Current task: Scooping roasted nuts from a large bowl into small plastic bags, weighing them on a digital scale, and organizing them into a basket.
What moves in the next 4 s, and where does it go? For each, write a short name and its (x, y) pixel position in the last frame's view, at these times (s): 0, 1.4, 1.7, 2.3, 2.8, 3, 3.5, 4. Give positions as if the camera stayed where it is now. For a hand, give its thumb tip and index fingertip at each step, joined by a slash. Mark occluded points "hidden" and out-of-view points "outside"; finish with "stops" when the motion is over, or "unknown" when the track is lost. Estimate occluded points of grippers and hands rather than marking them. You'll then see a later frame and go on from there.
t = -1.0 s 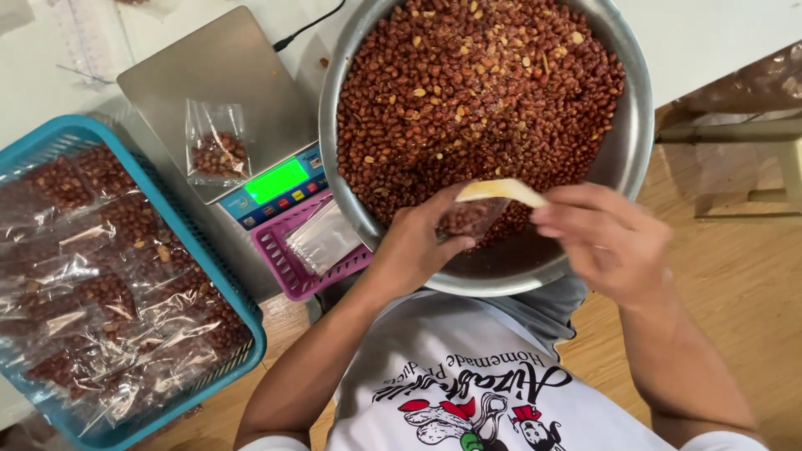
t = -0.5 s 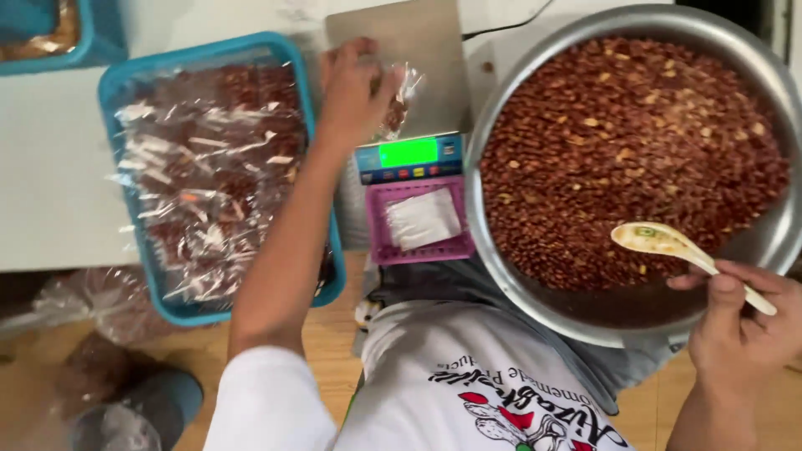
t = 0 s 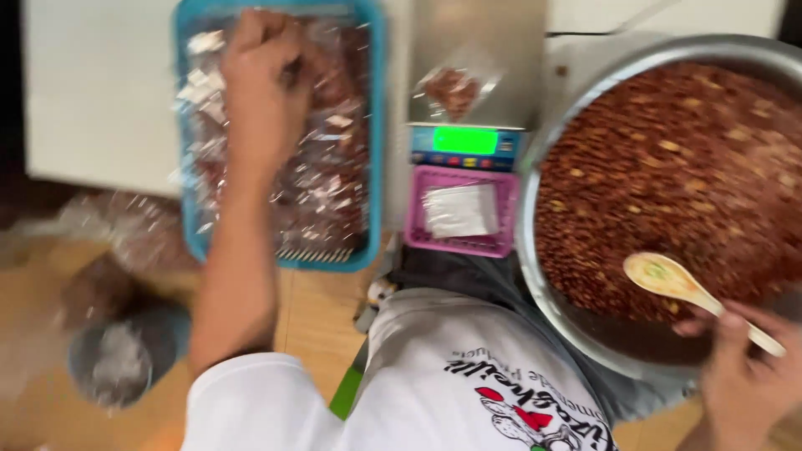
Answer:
cream plastic spoon: (692, 292) (621, 288) (625, 286) (637, 258) (726, 302) (711, 284) (772, 309) (649, 285)
small clear bag of nuts: (323, 69) (353, 48) stops
small clear plastic bag: hidden hidden (469, 200) (560, 230) (633, 266) (643, 271) (627, 235) (464, 33)
left hand: (316, 64)/(324, 65) (486, 214)/(468, 213) (473, 210)/(466, 204) (548, 218)/(548, 218) (626, 253)/(629, 245) (637, 294)/(670, 247) (621, 233)/(626, 233) (484, 57)/(473, 12)
right hand: (733, 309)/(734, 306) (614, 282)/(623, 283) (631, 288)/(637, 288) (672, 267)/(658, 265) (761, 322)/(755, 315) (718, 335)/(716, 320) outside (671, 296)/(674, 295)

